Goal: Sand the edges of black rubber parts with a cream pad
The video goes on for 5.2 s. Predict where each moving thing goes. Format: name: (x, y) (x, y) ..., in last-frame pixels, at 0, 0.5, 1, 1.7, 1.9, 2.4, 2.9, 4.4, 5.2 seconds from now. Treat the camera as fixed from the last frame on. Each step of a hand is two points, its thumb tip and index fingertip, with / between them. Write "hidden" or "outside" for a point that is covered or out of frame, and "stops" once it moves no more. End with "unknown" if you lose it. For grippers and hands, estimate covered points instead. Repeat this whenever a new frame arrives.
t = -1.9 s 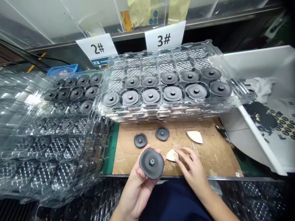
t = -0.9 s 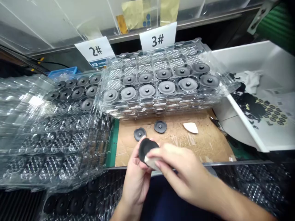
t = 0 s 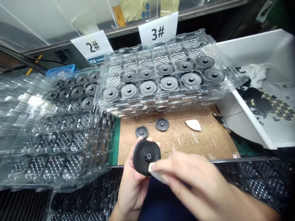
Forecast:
black rubber oval disc: (147, 157) (144, 147) (146, 147) (148, 151) (144, 150) (147, 150) (149, 156) (147, 156) (147, 159)
cream wedge-shaped sanding pad: (157, 173) (168, 140) (147, 159) (160, 160) (171, 153) (167, 161) (157, 176) (152, 147) (154, 177)
left hand: (152, 165)/(140, 140) (138, 153)/(136, 136) (145, 152)/(146, 138) (143, 154)/(143, 137) (134, 155)/(139, 140) (140, 155)/(145, 141) (152, 165)/(147, 142) (144, 161)/(146, 142) (152, 162)/(149, 143)
right hand: (168, 174)/(155, 167) (170, 140)/(164, 137) (156, 159)/(143, 155) (168, 161)/(157, 165) (172, 151)/(166, 151) (169, 158)/(164, 156) (158, 176)/(147, 177) (160, 150)/(148, 147) (152, 168)/(141, 171)

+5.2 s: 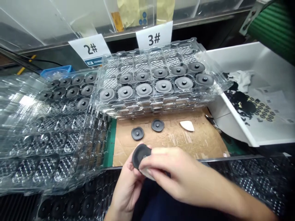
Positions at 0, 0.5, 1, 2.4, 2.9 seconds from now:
black rubber oval disc: (141, 157) (148, 162) (146, 162) hidden (138, 152)
cream wedge-shaped sanding pad: (147, 173) (147, 148) (146, 139) (134, 148) (158, 139)
left hand: (146, 160)/(143, 142) (147, 170)/(145, 143) (139, 172)/(145, 146) unknown
right hand: (145, 164)/(134, 167) (159, 160)/(146, 158) (154, 141)/(144, 141) (147, 149)/(136, 152) (158, 141)/(152, 137)

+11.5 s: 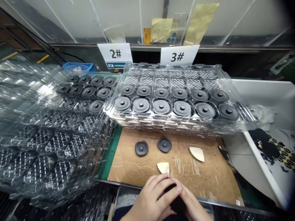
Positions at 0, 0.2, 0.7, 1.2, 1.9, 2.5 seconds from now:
black rubber oval disc: (176, 200) (174, 200) (150, 170) (152, 162) (139, 153) (140, 140)
black rubber oval disc: (142, 148) (142, 148) (142, 148) (140, 144) (132, 138) (126, 135)
left hand: (175, 211)/(180, 188) (175, 216)/(176, 186) (151, 179)/(146, 160) (153, 171)/(149, 153) (142, 160)/(136, 148) (143, 145)/(137, 135)
right hand: (179, 184)/(166, 177) (177, 183)/(162, 178) (169, 160)/(170, 148) (163, 150)/(167, 139) stops

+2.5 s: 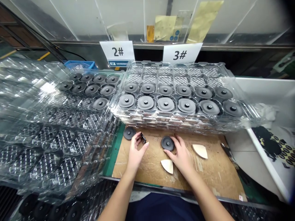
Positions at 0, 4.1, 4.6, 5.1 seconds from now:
black rubber oval disc: (168, 144) (128, 159) (129, 159) (134, 158)
left hand: (147, 143)/(140, 133) (119, 159)/(128, 151) (120, 160)/(128, 150) (127, 161)/(133, 151)

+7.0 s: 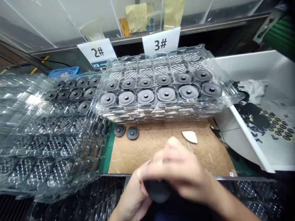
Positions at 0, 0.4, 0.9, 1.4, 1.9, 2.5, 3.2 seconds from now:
cream wedge-shaped sanding pad: hidden (165, 152) (163, 155) (145, 170) (140, 147) (159, 157) (132, 152)
black rubber oval disc: (158, 189) (151, 162) (146, 156) (149, 155) (144, 166) (144, 160) (140, 161)
left hand: (156, 180)/(161, 155) (140, 165)/(147, 146) (135, 160)/(141, 144) (147, 164)/(145, 144) (142, 171)/(144, 146) (142, 171)/(138, 145) (134, 161)/(137, 145)
right hand: (160, 168)/(148, 167) (167, 155)/(164, 146) (161, 156)/(157, 150) (153, 170)/(141, 162) (149, 166)/(139, 156) (162, 170)/(151, 163) (146, 162)/(133, 158)

